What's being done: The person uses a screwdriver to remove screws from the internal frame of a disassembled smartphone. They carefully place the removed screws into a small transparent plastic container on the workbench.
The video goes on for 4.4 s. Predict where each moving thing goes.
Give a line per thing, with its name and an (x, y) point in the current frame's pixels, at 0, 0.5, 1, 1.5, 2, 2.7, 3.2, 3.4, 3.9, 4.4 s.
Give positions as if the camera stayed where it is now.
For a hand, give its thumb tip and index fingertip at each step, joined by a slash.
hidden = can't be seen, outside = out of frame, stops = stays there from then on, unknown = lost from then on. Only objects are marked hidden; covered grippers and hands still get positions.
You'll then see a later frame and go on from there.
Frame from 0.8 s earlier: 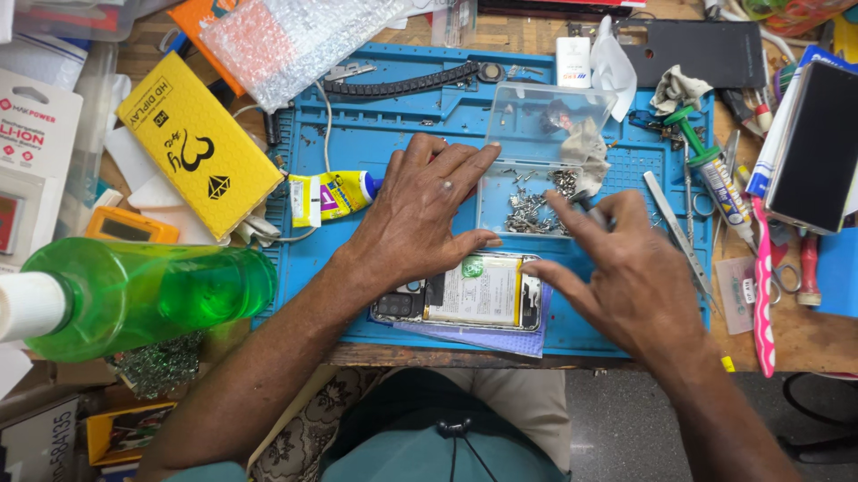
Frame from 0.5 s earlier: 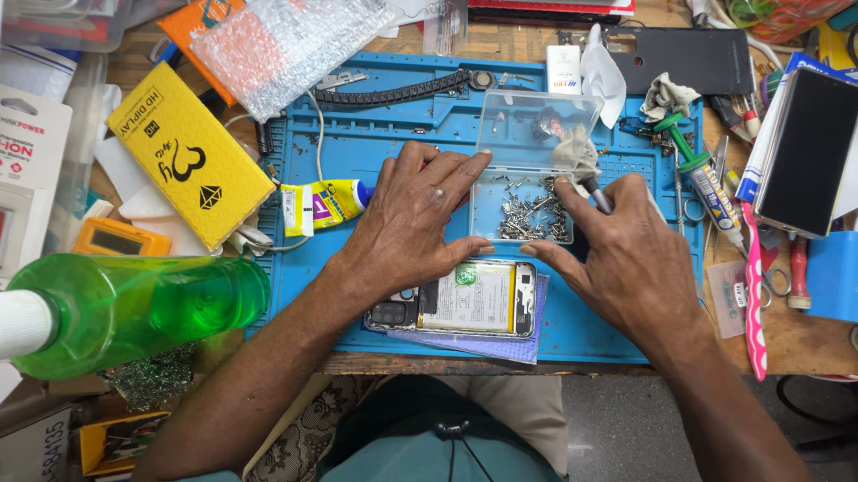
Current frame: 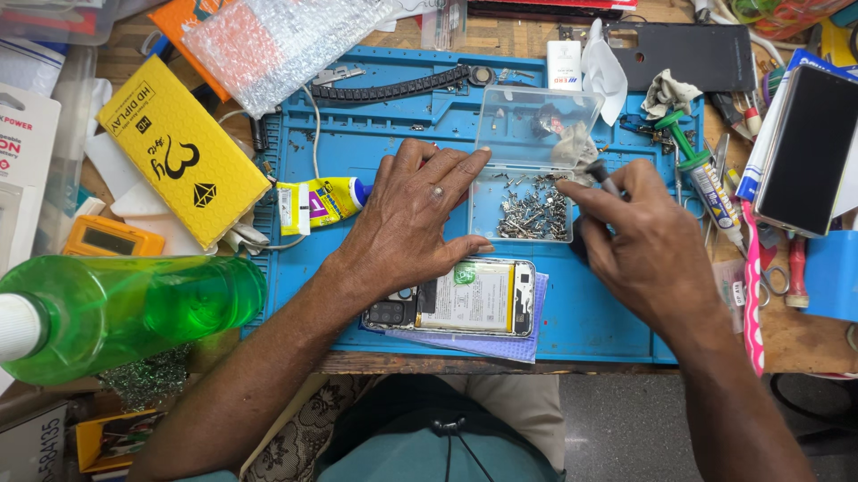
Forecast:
black and silver precision screwdriver: (607, 185) (608, 172) (688, 206) (695, 203) (699, 169) (662, 182) (666, 189) stops
left hand: (485, 256)/(481, 151) (484, 256)/(481, 151) (495, 258)/(491, 177) (512, 255)/(491, 211) (504, 222)/(496, 189) (513, 245)/(512, 221) (503, 224)/(499, 201) (495, 222)/(501, 205) (482, 206)/(490, 194) (482, 210)/(500, 197)
right hand: (586, 216)/(566, 187) (602, 196)/(576, 163) (680, 159)/(694, 118) (763, 172)/(695, 201) (681, 168)/(707, 172) (620, 185)/(661, 177) (625, 187)/(666, 179) stops

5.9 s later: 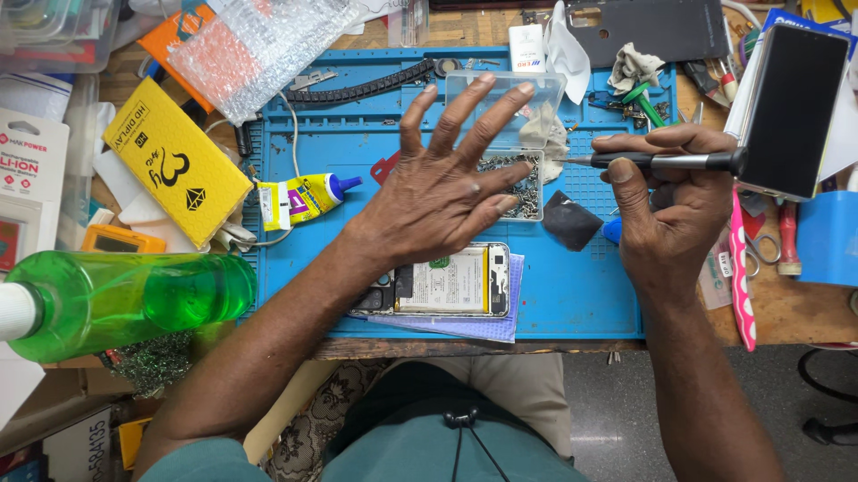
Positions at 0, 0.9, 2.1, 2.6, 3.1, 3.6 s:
black and silver precision screwdriver: (653, 161) (647, 161) (631, 170) stops
left hand: (513, 201)/(517, 175) (513, 194)/(506, 185) (494, 194)/(491, 190) (480, 188)/(489, 177) (493, 204)/(492, 201) (490, 201)/(491, 194)
right hand: (613, 159)/(656, 148) (611, 159)/(651, 147) (589, 175)/(625, 151) stops

